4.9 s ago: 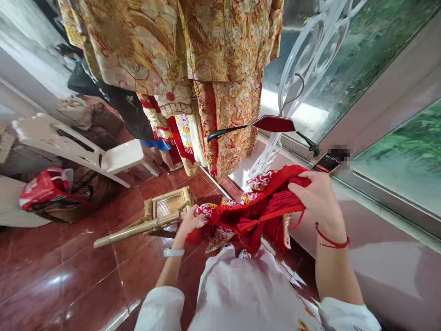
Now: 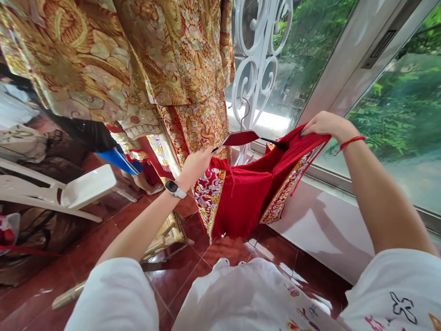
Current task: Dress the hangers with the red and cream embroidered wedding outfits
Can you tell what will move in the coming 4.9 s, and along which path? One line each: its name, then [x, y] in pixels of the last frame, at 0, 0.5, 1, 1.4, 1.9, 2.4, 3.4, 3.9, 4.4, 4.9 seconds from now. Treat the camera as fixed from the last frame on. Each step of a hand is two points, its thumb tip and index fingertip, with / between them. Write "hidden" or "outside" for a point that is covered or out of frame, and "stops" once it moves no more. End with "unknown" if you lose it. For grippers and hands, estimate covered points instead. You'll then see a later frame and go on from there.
red embroidered skirt: [245, 191] [241, 192] [242, 195] [243, 194] [244, 189] [237, 190] [245, 185] [236, 184] [234, 183] [237, 186]
left hand: [212, 154]/[211, 151] [214, 154]/[214, 151] [215, 155]/[217, 151] [216, 156]/[217, 152] [215, 155]/[215, 152] [213, 153]/[208, 142] [207, 156]/[205, 148] [225, 193]/[220, 187] [217, 211]/[214, 203] [231, 220]/[231, 215]
right hand: [305, 133]/[307, 135] [268, 180]/[263, 168] [279, 152]/[284, 142] [292, 143]/[290, 146] [291, 139]/[291, 142] [267, 170]/[272, 171] [283, 166]/[289, 174] [252, 198]/[253, 197] [220, 208]/[222, 208] [230, 214]/[232, 211]

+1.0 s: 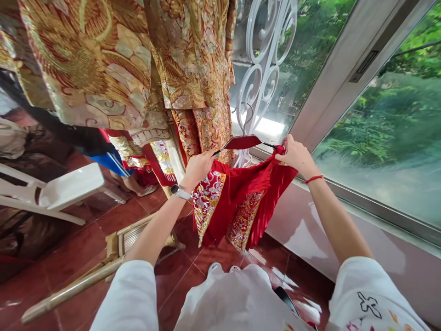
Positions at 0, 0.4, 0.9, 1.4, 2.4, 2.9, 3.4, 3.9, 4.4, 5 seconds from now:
red embroidered skirt: [240, 198] [240, 197] [242, 191] [235, 192] [243, 188] [234, 186] [231, 186] [234, 188] stops
left hand: [214, 157]/[215, 153] [215, 158]/[215, 154] [215, 156]/[214, 154] [212, 155]/[208, 143] [206, 157]/[204, 149] [222, 195]/[217, 189] [212, 214]/[209, 205] [227, 223]/[227, 218] [231, 227]/[232, 224] [232, 232]/[235, 230]
right hand: [277, 156]/[282, 146] [288, 148]/[287, 151] [289, 144]/[289, 147] [264, 173]/[269, 174] [280, 170]/[285, 178] [249, 201]/[250, 199] [216, 210]/[218, 210] [226, 216]/[228, 213] [235, 221]/[230, 220] [236, 226]/[235, 230]

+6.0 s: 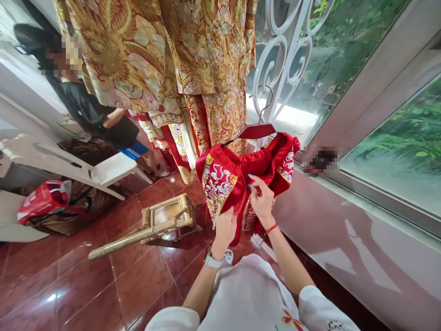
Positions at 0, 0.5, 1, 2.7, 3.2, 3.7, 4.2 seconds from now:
left hand: [234, 212]/[238, 209] [228, 212]/[227, 224] [223, 217]/[220, 230] [202, 133]/[205, 127] [204, 162]/[211, 162] [216, 154]/[213, 158] [213, 151]/[206, 150]
right hand: [253, 186]/[246, 178] [250, 173]/[247, 172] [245, 177]/[243, 172] [310, 137]/[298, 128] [293, 149]/[293, 131] [301, 157]/[293, 144] [298, 162]/[293, 141]

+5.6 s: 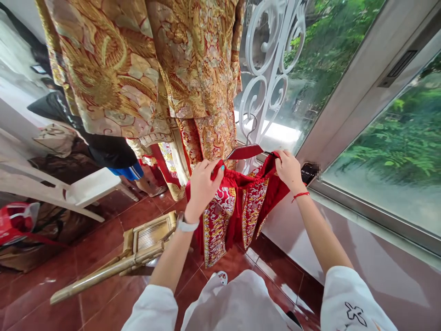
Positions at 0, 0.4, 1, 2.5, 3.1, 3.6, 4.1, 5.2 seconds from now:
left hand: [217, 166]/[220, 162] [207, 167]/[210, 169] [199, 174]/[194, 170] [205, 189]/[199, 180] [174, 184]/[178, 169] [191, 170]/[195, 174] [216, 172]/[215, 171] [238, 199]/[234, 190]
right hand: [277, 159]/[271, 153] [274, 160]/[276, 165] [279, 170]/[280, 172] [249, 189]/[249, 182] [245, 173]/[244, 173] [268, 163]/[277, 152] [283, 159]/[274, 153] [265, 186]/[266, 178]

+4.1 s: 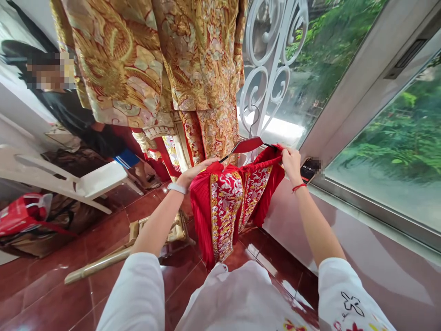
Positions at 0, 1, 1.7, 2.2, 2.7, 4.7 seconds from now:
left hand: [218, 164]/[216, 163] [239, 191]/[235, 183] [254, 231]/[255, 226] [244, 260]/[244, 273] [239, 278]/[243, 294] [203, 158]/[199, 159]
right hand: [284, 152]/[275, 146] [265, 179]/[266, 171] [238, 192]/[238, 198] [229, 197]/[227, 207] [228, 162]/[233, 166] [243, 175]/[255, 178]

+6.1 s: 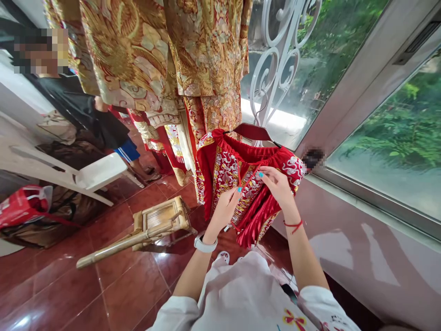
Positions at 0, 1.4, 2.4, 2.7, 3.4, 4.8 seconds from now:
red embroidered skirt: [247, 184] [247, 184] [247, 180] [246, 177] [247, 174] [247, 173]
left hand: [243, 188]/[238, 201] [245, 167]/[255, 161] [212, 170]/[210, 170] [178, 180]/[177, 187] [238, 167]/[235, 155] [242, 156]/[246, 146]
right hand: [255, 174]/[252, 170] [253, 166]/[246, 169] [266, 170]/[257, 169] [273, 162]/[266, 162] [272, 156]/[268, 158] [263, 143]/[259, 145]

